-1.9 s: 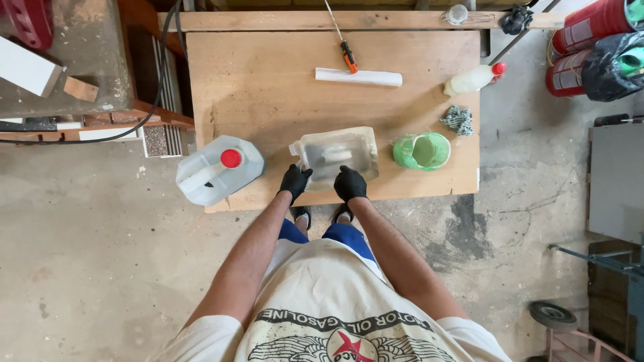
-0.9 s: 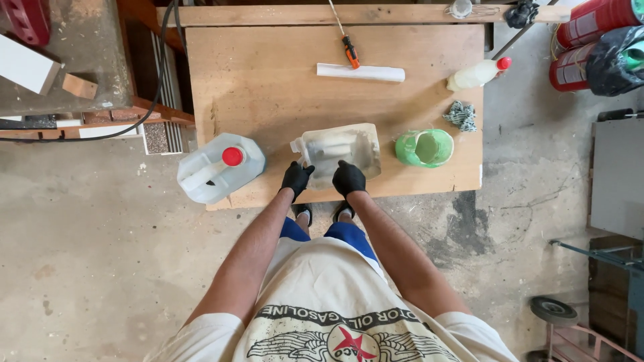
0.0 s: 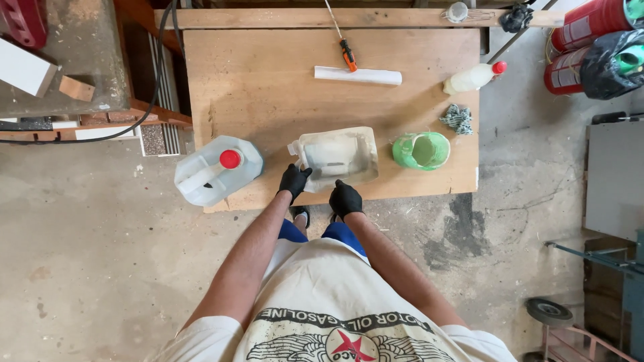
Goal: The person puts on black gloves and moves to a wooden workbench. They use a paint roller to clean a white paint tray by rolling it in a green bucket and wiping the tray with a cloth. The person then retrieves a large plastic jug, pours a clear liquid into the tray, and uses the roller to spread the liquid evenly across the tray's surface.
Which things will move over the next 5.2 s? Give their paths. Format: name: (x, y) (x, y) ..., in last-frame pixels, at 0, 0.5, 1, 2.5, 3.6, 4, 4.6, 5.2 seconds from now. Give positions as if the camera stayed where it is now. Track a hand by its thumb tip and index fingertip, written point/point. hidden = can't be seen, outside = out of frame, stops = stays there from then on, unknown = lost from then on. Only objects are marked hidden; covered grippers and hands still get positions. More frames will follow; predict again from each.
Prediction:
small white paint roller: (335, 171) (333, 158) (331, 149) (321, 165) (324, 163) (329, 162) stops
right hand: (336, 192)/(338, 179) (334, 180)/(336, 168) (334, 169)/(334, 157) (336, 160)/(335, 161) (340, 163)/(336, 163) (344, 162)/(341, 163) stops

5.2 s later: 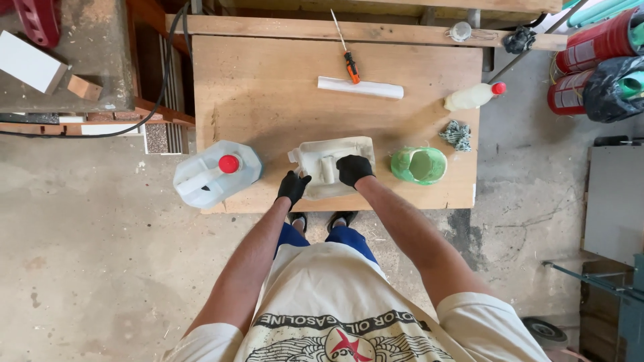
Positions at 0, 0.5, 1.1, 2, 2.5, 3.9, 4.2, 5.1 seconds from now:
small white paint roller: (329, 170) (336, 169) (332, 170) (345, 170) (334, 183) (327, 161) (328, 178) (337, 183)
right hand: (344, 172)/(341, 170) (349, 169)/(347, 170) (347, 169)/(345, 170) (360, 171)/(357, 171) (338, 204)/(340, 190) (329, 185)/(329, 177) (325, 199)/(330, 192) (347, 204)/(346, 192)

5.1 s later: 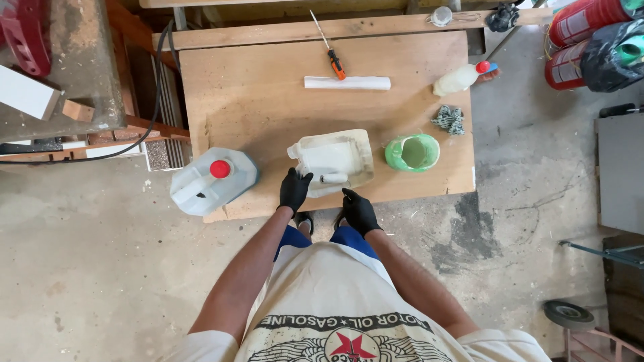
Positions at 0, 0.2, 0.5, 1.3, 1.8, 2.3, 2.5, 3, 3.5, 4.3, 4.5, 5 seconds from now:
small white paint roller: (334, 179) (334, 179) (330, 177) (324, 158) (324, 155) (326, 166) (327, 168) (323, 165) (320, 164) (331, 165) (328, 177) (325, 162)
right hand: (346, 198)/(344, 187) (346, 197)/(344, 186) (343, 197)/(338, 191) (332, 174)/(331, 167) (332, 172)/(332, 164) (333, 180)/(330, 174) (335, 181)/(333, 174) (333, 168)/(330, 164) (331, 167)/(331, 169) (346, 174)/(344, 169) (338, 192)/(335, 186) (332, 178)/(330, 172)

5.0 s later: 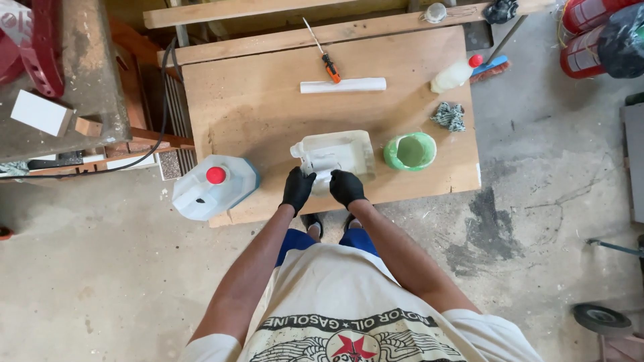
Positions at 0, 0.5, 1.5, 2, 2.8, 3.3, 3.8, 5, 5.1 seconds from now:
small white paint roller: (325, 164) (324, 162) (327, 155) (326, 159) (329, 168) (330, 174) (328, 157) (331, 169) (331, 178)
right hand: (333, 179)/(331, 173) (333, 176)/(332, 173) (337, 179)/(335, 176) (332, 176)/(332, 168) (335, 179)/(334, 176) (337, 185)/(336, 182) (334, 173)/(336, 169) (337, 179)/(338, 179) (340, 188)/(340, 186)

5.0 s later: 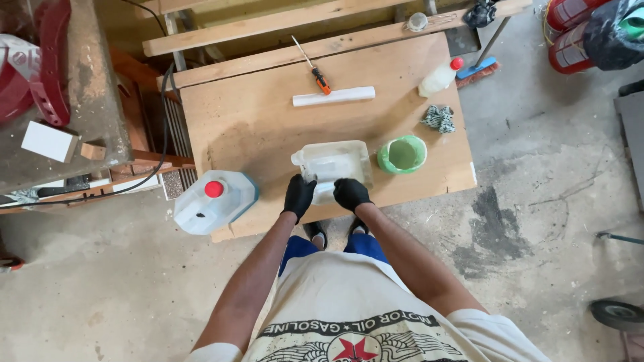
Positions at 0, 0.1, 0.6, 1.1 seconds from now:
small white paint roller: (328, 177) (328, 186) (328, 174) (344, 168)
right hand: (335, 187)/(336, 187) (338, 195)/(338, 194) (339, 187)/(337, 181) (361, 193)/(357, 189)

